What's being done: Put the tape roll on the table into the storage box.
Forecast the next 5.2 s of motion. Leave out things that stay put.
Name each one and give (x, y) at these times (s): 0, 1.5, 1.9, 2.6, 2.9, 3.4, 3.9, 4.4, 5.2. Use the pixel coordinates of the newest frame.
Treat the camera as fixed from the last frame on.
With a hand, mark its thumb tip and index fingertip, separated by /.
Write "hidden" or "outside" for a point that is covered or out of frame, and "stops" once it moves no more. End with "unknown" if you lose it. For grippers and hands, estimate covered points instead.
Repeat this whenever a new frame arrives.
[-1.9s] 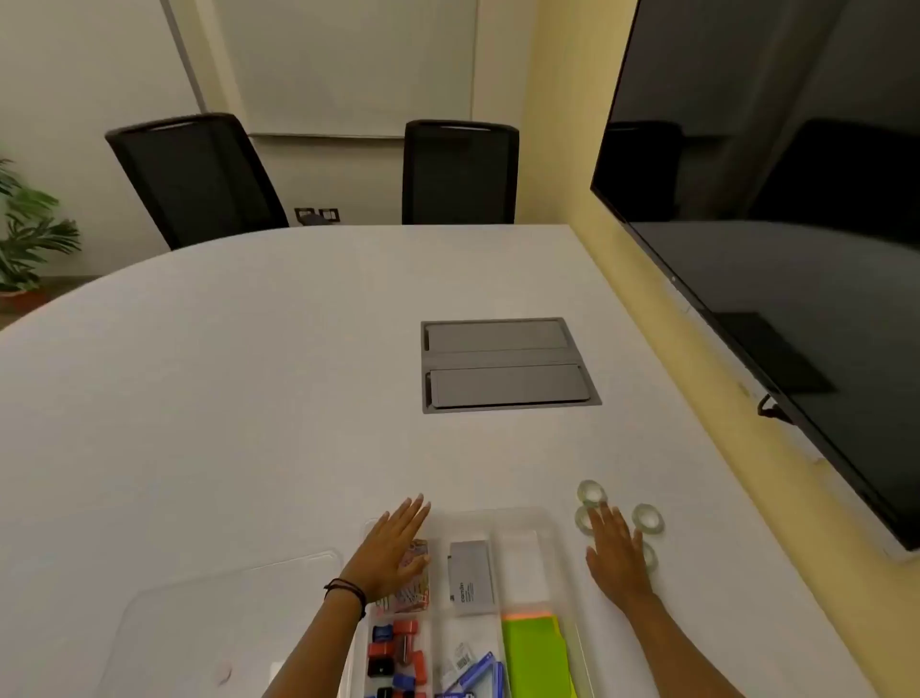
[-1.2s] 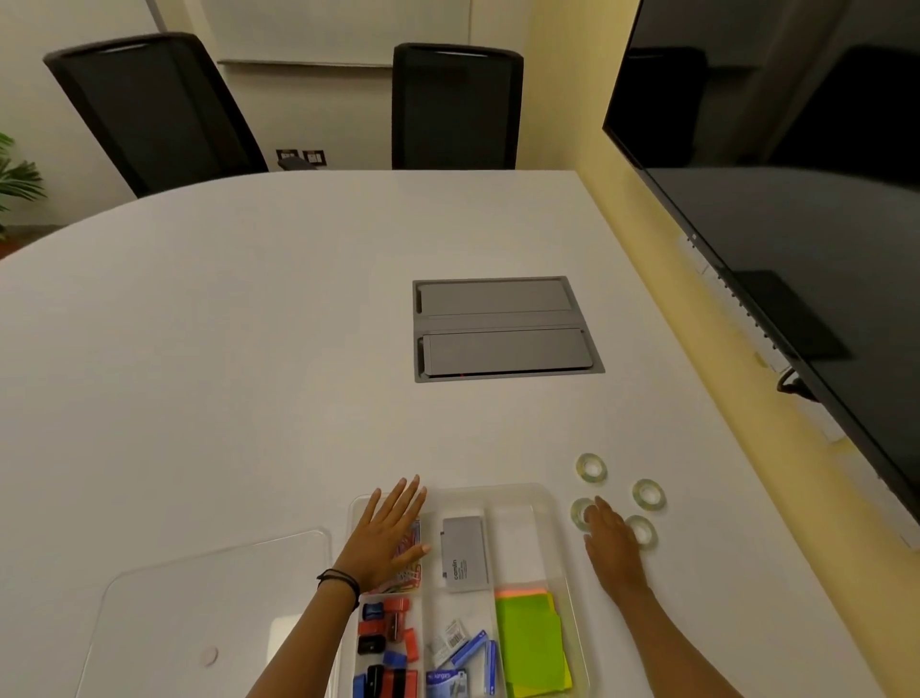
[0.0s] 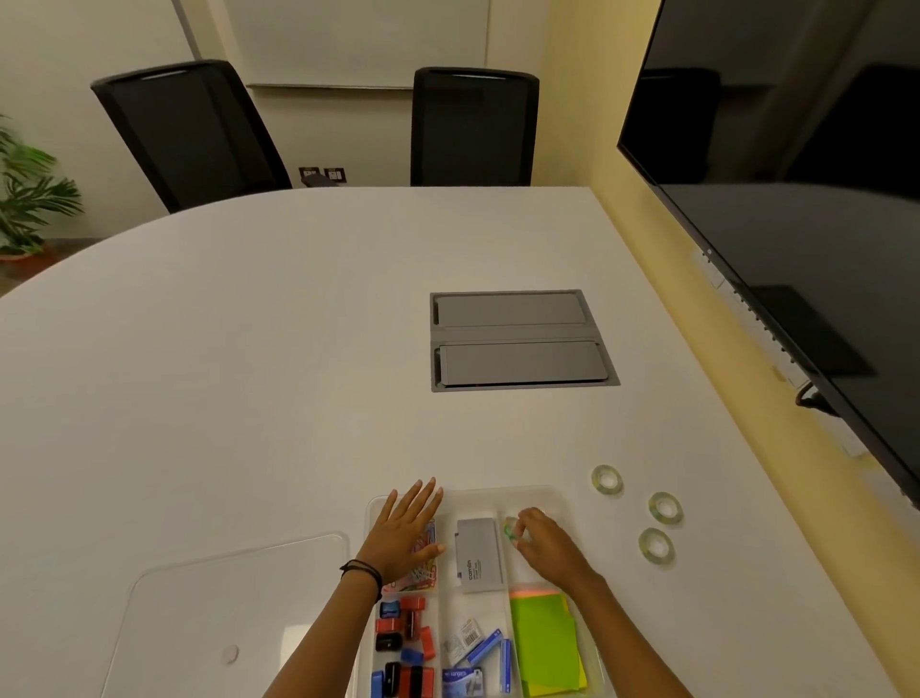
clear tape roll: (607, 479) (609, 481) (595, 508) (560, 485) (520, 510) (527, 524) (535, 523) stops
left hand: (452, 537)/(435, 498) (451, 537)/(444, 484) (449, 537)/(442, 482) (451, 535)/(444, 481) (451, 539)/(443, 483) (450, 534)/(442, 481) (450, 537)/(441, 482) (450, 538)/(441, 482) (449, 524)/(439, 470)
right hand: (516, 535)/(520, 536) (588, 513)/(602, 478) (598, 529)/(600, 493) (563, 499)/(561, 471) (526, 523)/(517, 504) (535, 527)/(523, 508) (558, 511)/(546, 498) (641, 551)/(645, 531) (638, 569)/(643, 540)

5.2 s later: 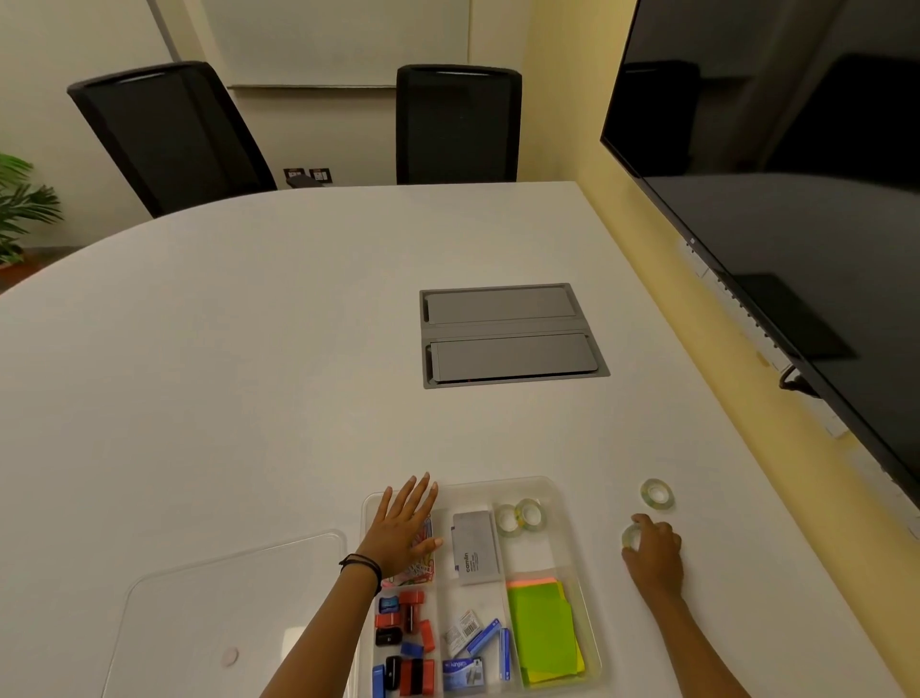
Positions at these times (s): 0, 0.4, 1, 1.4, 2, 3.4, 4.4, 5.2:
clear tape roll: (632, 538) (575, 506) (515, 549) (514, 550) stops
clear tape roll: (657, 494) (657, 494) (657, 494) (657, 494) (657, 494) (635, 526) (530, 548) (531, 559)
left hand: (444, 517)/(432, 465) (445, 534)/(442, 482) (446, 535)/(438, 477) (446, 526)/(437, 472) (449, 530)/(438, 477) (447, 535)/(436, 480) (445, 536)/(434, 481) (439, 510)/(438, 472)
right hand: (631, 554)/(635, 526) (572, 498)/(573, 495) (508, 557)/(520, 541) (504, 557)/(518, 540) (528, 544)/(526, 528) (631, 548)/(626, 517) (521, 557)/(525, 531) (530, 517)/(524, 508)

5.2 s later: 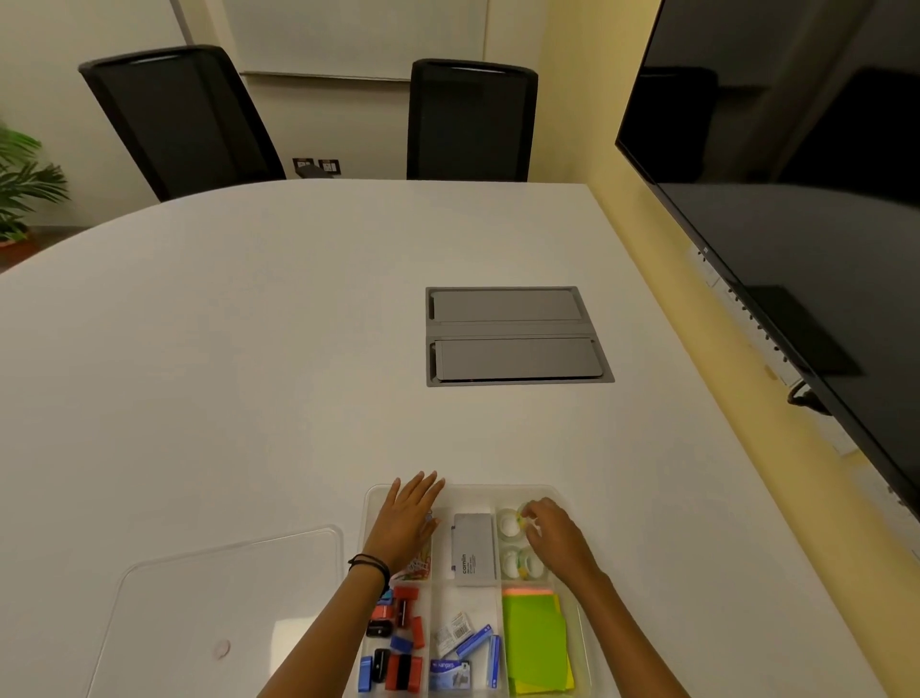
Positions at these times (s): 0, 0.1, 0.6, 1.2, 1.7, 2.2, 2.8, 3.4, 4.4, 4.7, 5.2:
clear tape roll: (530, 564) (530, 564) (530, 564) (530, 564) (530, 564) (530, 564) (530, 564) (512, 559) (521, 558) stops
right hand: (530, 522)/(524, 512) (530, 525)/(523, 510) (521, 526)/(513, 516) (515, 529)/(515, 493) (505, 526)/(497, 515) (520, 525)/(507, 507) (536, 522)/(529, 523) (521, 552)/(510, 557) (533, 545)/(531, 553) stops

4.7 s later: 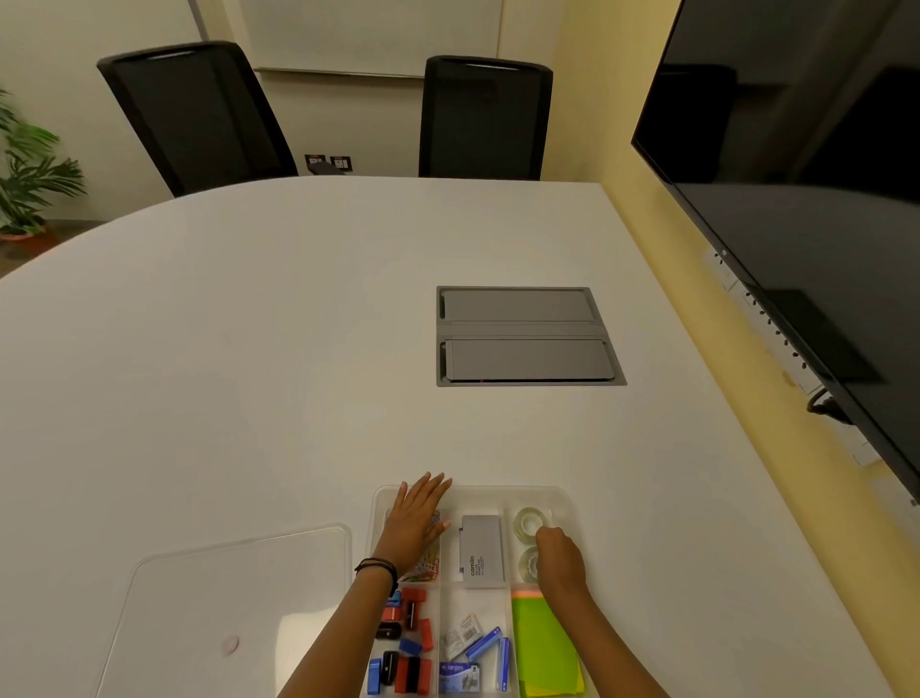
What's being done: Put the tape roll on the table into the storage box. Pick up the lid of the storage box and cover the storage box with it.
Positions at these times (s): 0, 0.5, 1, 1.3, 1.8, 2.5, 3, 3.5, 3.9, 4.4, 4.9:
clear plastic lid: (233, 628) (233, 628) (233, 628) (233, 628) (255, 642) (238, 623) (248, 546) (358, 525) (416, 510) (458, 497) (473, 541)
left hand: (448, 512)/(445, 473) (447, 512)/(445, 473) (374, 533)/(374, 501) (246, 589)/(243, 556) (126, 689)/(89, 666) (44, 683)/(48, 664) (42, 622)/(49, 588) (101, 555)/(147, 515) (240, 540)/(243, 500) (301, 539)/(306, 531) (350, 551)/(343, 522)
right hand: (544, 551)/(542, 558) (546, 550)/(543, 557) (454, 525)/(445, 520) (364, 579)/(352, 566) (325, 634)/(328, 576) (326, 600)/(323, 581) (385, 526)/(350, 512) (495, 522)/(485, 490) (554, 523)/(551, 499) (589, 520)/(582, 525) (583, 520)/(575, 525)

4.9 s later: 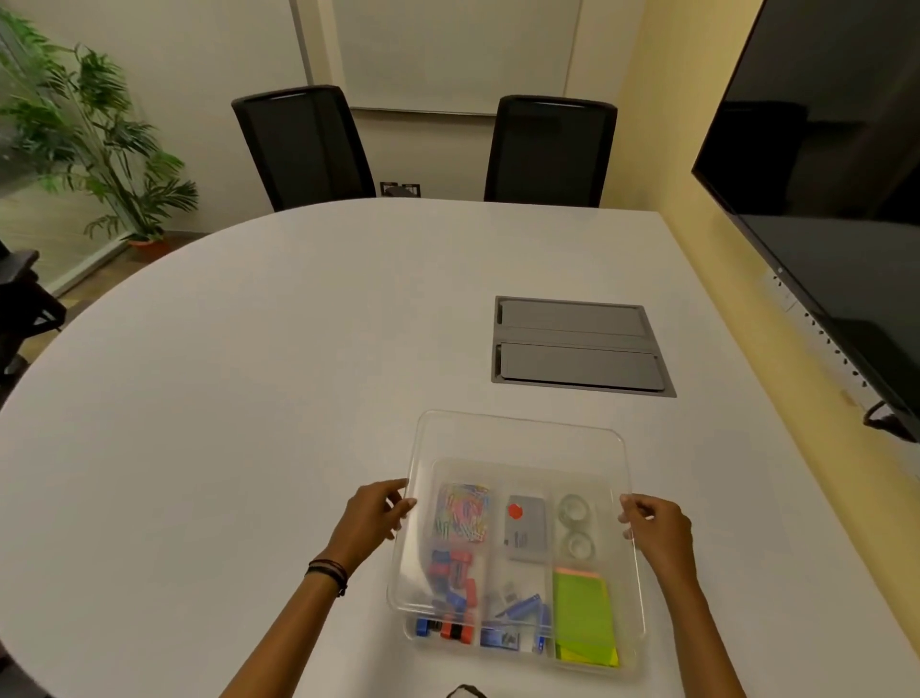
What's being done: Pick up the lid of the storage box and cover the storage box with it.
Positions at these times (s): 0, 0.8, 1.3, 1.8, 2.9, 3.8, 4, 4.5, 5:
clear plastic lid: (517, 518) (522, 551) (518, 554) (517, 549) (515, 539) stops
left hand: (414, 498)/(408, 475) (425, 534)/(420, 515) (438, 462)/(434, 461) (439, 455)/(438, 465) (511, 486)/(513, 456) (512, 488)/(514, 457) (513, 487)/(514, 456) (515, 488)/(519, 458) (523, 484)/(516, 468)
right hand: (625, 499)/(617, 504) (624, 532)/(625, 549) (604, 473)/(600, 476) (601, 478)/(597, 480) (594, 468)/(594, 467) (602, 501)/(602, 502) (602, 505)/(603, 505) (605, 548)/(610, 547) (607, 574)/(617, 574)

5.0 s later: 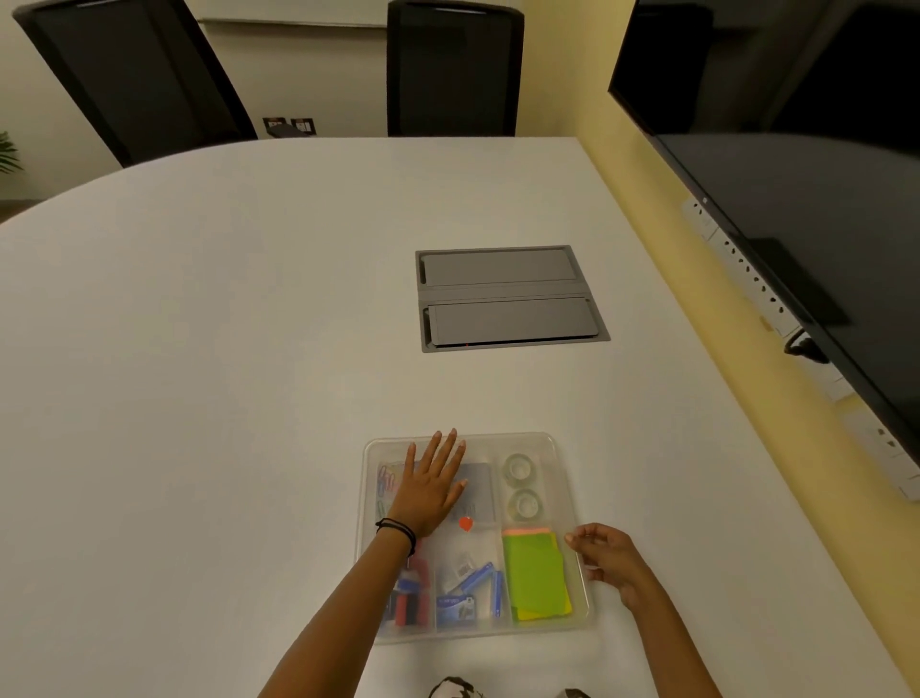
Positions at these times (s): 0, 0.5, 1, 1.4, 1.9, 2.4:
left hand: (470, 472)/(460, 450) (483, 646)/(466, 515) (485, 633)/(483, 516) (473, 622)/(472, 538) (437, 615)/(439, 561) (413, 581)/(393, 525)
right hand: (563, 541)/(573, 540) (563, 543)/(571, 542) (574, 598)/(582, 599) (572, 601)/(581, 586) (557, 576)/(576, 541) (480, 588)/(475, 541)

